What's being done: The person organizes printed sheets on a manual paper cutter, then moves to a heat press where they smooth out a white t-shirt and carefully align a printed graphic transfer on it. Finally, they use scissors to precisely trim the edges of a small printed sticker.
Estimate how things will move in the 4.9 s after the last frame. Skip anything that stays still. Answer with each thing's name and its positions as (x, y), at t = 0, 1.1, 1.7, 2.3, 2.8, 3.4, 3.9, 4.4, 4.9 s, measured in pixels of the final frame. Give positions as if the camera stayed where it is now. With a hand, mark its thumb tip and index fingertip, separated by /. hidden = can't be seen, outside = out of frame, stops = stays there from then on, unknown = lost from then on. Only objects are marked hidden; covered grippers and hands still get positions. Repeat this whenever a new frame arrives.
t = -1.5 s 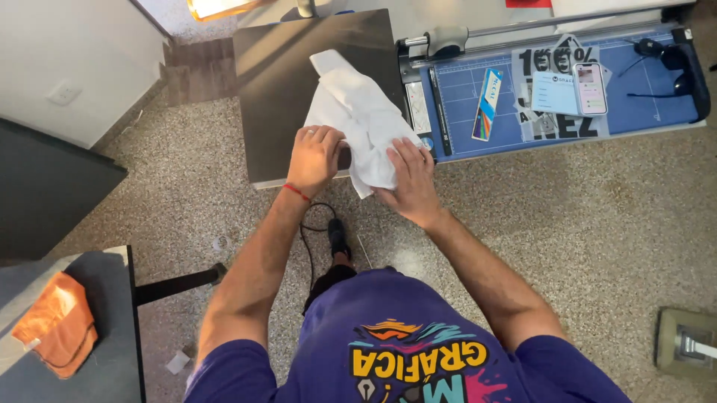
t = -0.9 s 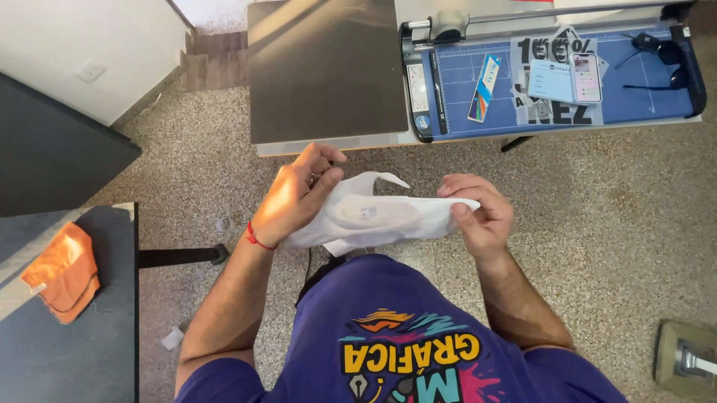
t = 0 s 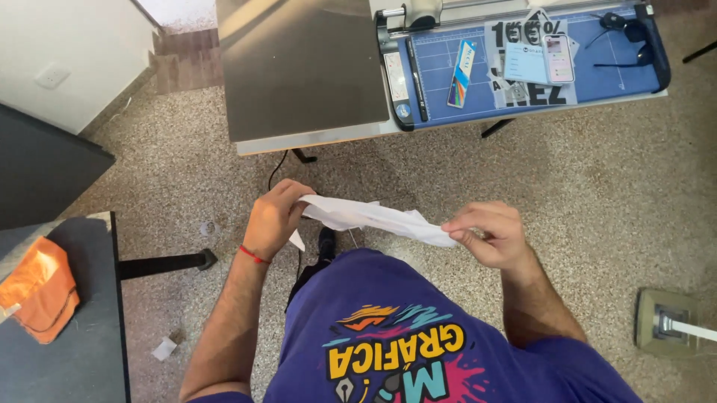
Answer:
white t-shirt: (375, 218) (364, 216) (292, 145) (279, 57) (300, 55) (312, 86) (309, 72) (310, 75) (308, 68)
left hand: (309, 199)/(313, 196) (271, 229)/(258, 210) (80, 163)/(79, 154) (27, 77)/outside outside (219, 17)/(211, 23) (209, 72)/(210, 90) (194, 133)/(206, 142) (203, 104)/(205, 107)
right hand: (447, 230)/(445, 232) (455, 178)/(454, 175) (504, 104)/(481, 98) outside outside outside (390, 44)/(398, 46) (415, 97)/(414, 102) (402, 81)/(411, 90)

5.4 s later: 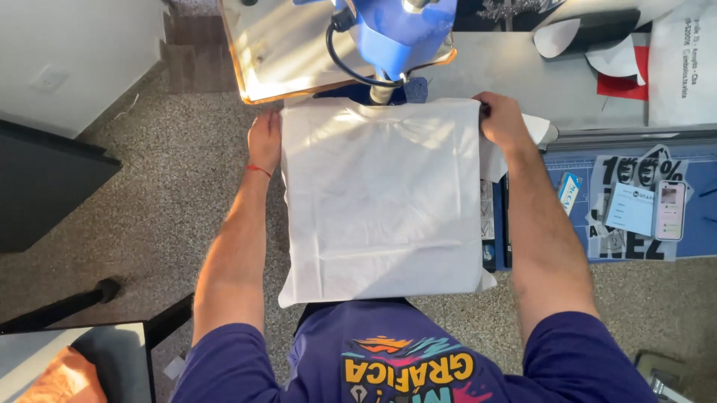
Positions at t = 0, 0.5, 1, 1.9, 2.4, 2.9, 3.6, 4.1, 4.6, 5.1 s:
left hand: (273, 112)/(275, 111) (260, 130)/(260, 127) (250, 271)/(264, 281) (257, 115)/(258, 107) (264, 102)/(268, 107) (268, 114)/(268, 113) (354, 181)/(332, 148) (307, 293)/(282, 262) (280, 286)/(292, 263) (288, 162)/(284, 169)
right hand: (484, 110)/(473, 98) (494, 136)/(496, 108) (490, 261)/(485, 264) (484, 99)/(480, 102) (491, 92)/(496, 100) (495, 91)/(497, 82) (408, 216)/(425, 178) (462, 277)/(470, 257) (485, 267)/(479, 240) (469, 166)/(475, 182)

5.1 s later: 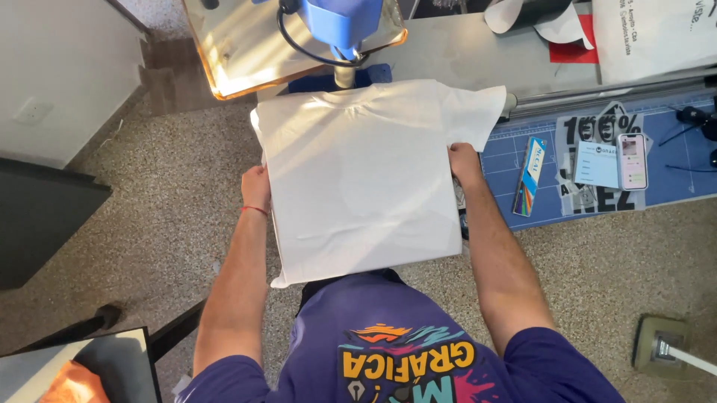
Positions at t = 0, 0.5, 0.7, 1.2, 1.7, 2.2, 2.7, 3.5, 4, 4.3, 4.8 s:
smartphone: (633, 161) (633, 161) (633, 161) (633, 161) (633, 152) (640, 154) (674, 183) stops
light blue printed card: (597, 165) (597, 165) (597, 165) (597, 165) (597, 165) (597, 165) (612, 163) (516, 164) stops
"100% JIMENEZ" transfer sheet: (600, 163) (600, 163) (600, 163) (600, 163) (600, 163) (600, 163) (600, 163) (600, 163) (644, 151) (613, 156) (595, 157)
"ARROYITO CBA." transfer strip: hidden hidden hidden hidden hidden hidden hidden (614, 173) (648, 157) (616, 176) (595, 182)
small "LORE" transfer strip: hidden hidden hidden hidden hidden hidden hidden (598, 169) (598, 160) (585, 180) (575, 188)
left hand: (269, 158)/(267, 167) (256, 111)/(260, 104) (257, 108)/(259, 103) (375, 168)/(347, 138) (515, 213)/(508, 181) (578, 194)/(587, 157) (594, 187)/(609, 134) (575, 197)/(577, 161) (599, 195)/(600, 169) (596, 195)/(592, 172) (595, 208)/(582, 187)
right hand: (442, 141)/(451, 157) (436, 93)/(428, 84) (439, 90)/(429, 84) (424, 214)/(430, 178) (615, 169)/(658, 158) (625, 172)/(658, 153) (666, 207)/(688, 177) (627, 125)/(630, 109) (689, 109)/(686, 106) (662, 122)/(658, 116) (651, 119)/(647, 113)

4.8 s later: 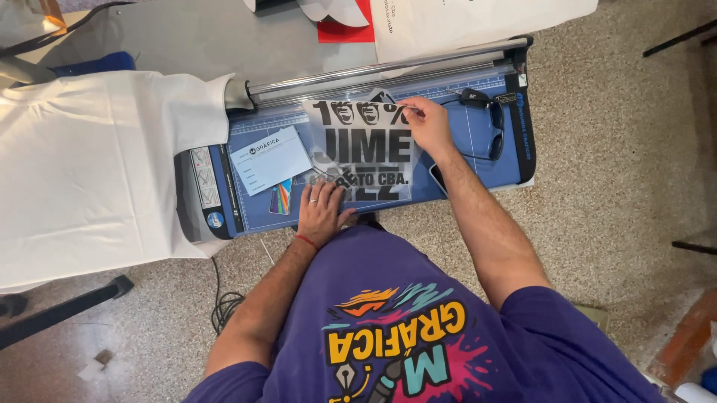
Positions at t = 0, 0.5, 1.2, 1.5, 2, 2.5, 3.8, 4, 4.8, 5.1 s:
singer graphic transfer sheet: (381, 100) (381, 100) (383, 129) (395, 113) (429, 105) (247, 221) (47, 175) (39, 175) (30, 175) (30, 178)
small signature transfer sheet: (322, 176) (323, 180) (332, 159) (334, 189) (344, 167) (203, 286) hidden hidden hidden hidden
"100% JIMENEZ" transfer sheet: (362, 151) (361, 148) (347, 158) stops
"ARROYITO CBA." transfer strip: (358, 179) (360, 180) (268, 144) stops
small "LORE" transfer strip: (341, 186) (347, 194) (307, 129) stops
left hand: (356, 208)/(340, 185) (349, 212)/(345, 202) (325, 181)/(326, 181) (323, 208)/(320, 207) (342, 181)/(338, 181) (204, 235)/(203, 220) (2, 195)/outside outside (4, 244)/(5, 222) (9, 247)/(7, 224)
right hand: (404, 110)/(399, 102) (406, 109)/(400, 100) (389, 147)/(409, 114) (415, 113)/(424, 103) (460, 115)/(455, 99) (277, 230)/(262, 233) (103, 181)/(106, 169) (100, 179)/(107, 168) (91, 226)/(108, 200) (94, 230)/(108, 203)

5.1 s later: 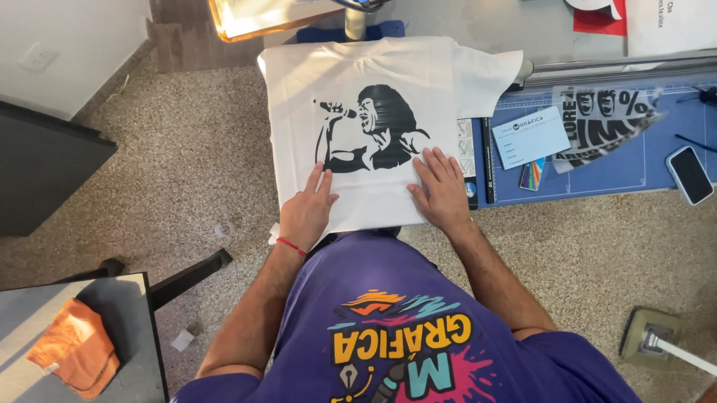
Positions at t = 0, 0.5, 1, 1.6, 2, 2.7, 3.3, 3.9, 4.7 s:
singer graphic transfer sheet: (372, 129) (363, 128) (363, 128) (363, 128) (294, 92) (356, 117) (360, 122) (362, 123) (371, 131)
small signature transfer sheet: hidden hidden (344, 197) (329, 203) (324, 201) (324, 201) (324, 201) (338, 196) (333, 195)
left hand: (335, 195)/(327, 172) (322, 186)/(319, 175) (282, 172)/(300, 168) (292, 206)/(301, 210) (319, 151)/(306, 126) (386, 160)/(376, 157) (383, 193)/(362, 159) (353, 204)/(341, 184) (359, 241)/(346, 206)
right hand: (406, 185)/(413, 161) (403, 195)/(418, 163) (365, 208)/(363, 201) (370, 186)/(363, 193) (378, 172)/(361, 169) (402, 155)/(401, 146) (408, 166)/(406, 159) (403, 179)/(411, 157) (389, 188)/(398, 155)

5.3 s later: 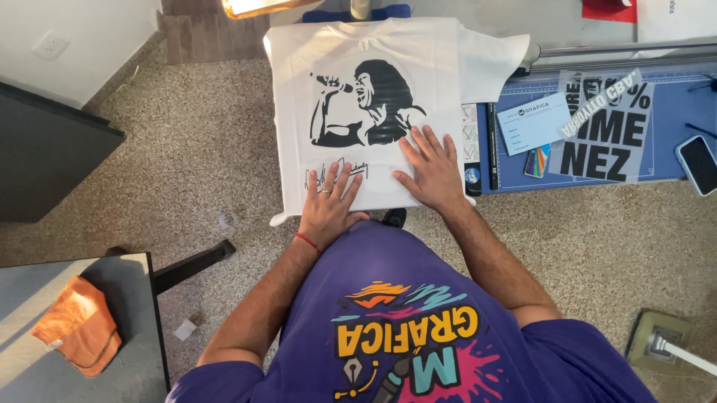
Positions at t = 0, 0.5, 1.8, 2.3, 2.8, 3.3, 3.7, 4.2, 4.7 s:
singer graphic transfer sheet: (367, 105) (367, 105) (367, 105) (367, 105) (367, 105) (383, 107) stops
left hand: (371, 219)/(362, 175) (371, 217)/(359, 173) (369, 178)/(344, 139) (369, 177)/(345, 140) (369, 178)/(347, 142) (362, 201)/(344, 169) (359, 215)/(348, 181) stops
right hand: (391, 173)/(400, 140) (392, 173)/(400, 140) (404, 175)/(411, 151) (407, 172)/(413, 152) (409, 171)/(416, 155) (407, 172)/(415, 155) (404, 173)/(411, 154) stops

